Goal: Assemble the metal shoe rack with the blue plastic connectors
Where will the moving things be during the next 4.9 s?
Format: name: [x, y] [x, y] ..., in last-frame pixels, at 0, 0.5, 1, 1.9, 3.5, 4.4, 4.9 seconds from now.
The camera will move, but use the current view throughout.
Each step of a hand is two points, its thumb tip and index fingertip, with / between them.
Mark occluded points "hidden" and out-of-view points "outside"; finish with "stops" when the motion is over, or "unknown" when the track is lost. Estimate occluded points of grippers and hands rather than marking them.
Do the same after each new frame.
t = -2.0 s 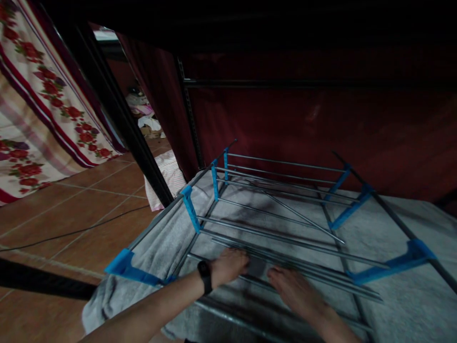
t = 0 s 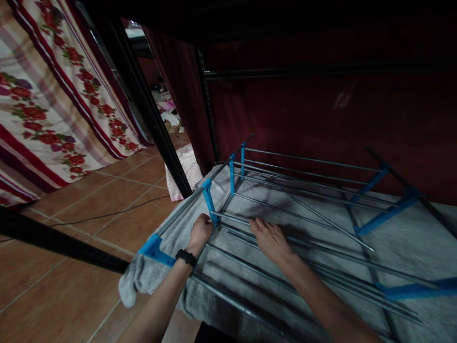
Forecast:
thin metal rod: [271, 277] [279, 282] [293, 256] [286, 251] [282, 247] [283, 251] [278, 247]
thin metal rod: [296, 242] [297, 242] [288, 233] stops
left hand: [212, 225]/[213, 223] [228, 259]/[234, 254] [250, 247]/[259, 246] [249, 237]/[251, 236] unknown
right hand: [260, 231]/[251, 226] [259, 229]/[250, 219] [341, 275]/[329, 265] [397, 290]/[396, 277] [404, 292]/[395, 278] [290, 249]/[277, 237] [270, 245]/[264, 232]

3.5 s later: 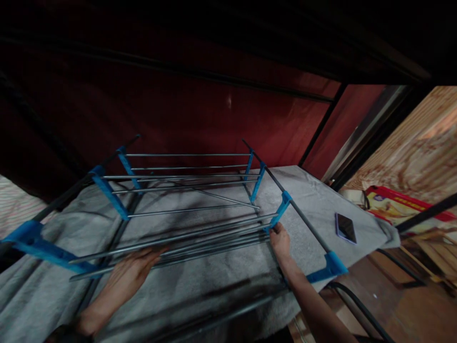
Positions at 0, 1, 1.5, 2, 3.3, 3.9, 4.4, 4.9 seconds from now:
thin metal rod: [201, 249] [201, 248] [200, 247] [193, 249] [200, 246] [207, 241] stops
right hand: [272, 229]/[268, 223] [204, 246]/[191, 242] [182, 257]/[174, 247] [95, 273]/[84, 269] [95, 270]/[91, 268] [132, 251]/[137, 248] [129, 250]/[134, 250] [126, 250]/[131, 254]

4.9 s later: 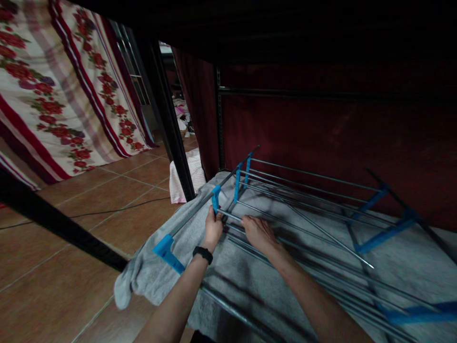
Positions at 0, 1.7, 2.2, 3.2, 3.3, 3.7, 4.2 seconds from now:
thin metal rod: [294, 246] [298, 237] [301, 241] [307, 246] [308, 246] [310, 246] [300, 243]
left hand: [220, 213]/[220, 209] [317, 232]/[311, 227] [378, 281]/[385, 275] [377, 278]/[386, 278] [377, 277]/[386, 279] [377, 276]/[385, 278] [385, 291]/[413, 300]
right hand: [243, 223]/[243, 227] [283, 250]/[279, 237] [448, 332]/outside [440, 309]/[428, 294] [439, 309]/[427, 294] [433, 306]/[423, 296] [447, 328]/[446, 311]

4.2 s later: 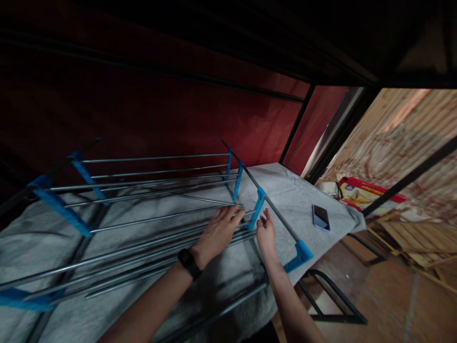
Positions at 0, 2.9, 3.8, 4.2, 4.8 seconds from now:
thin metal rod: hidden hidden [158, 299] [180, 287] [155, 268]
thin metal rod: hidden [200, 201] [200, 201] [200, 201] [186, 198]

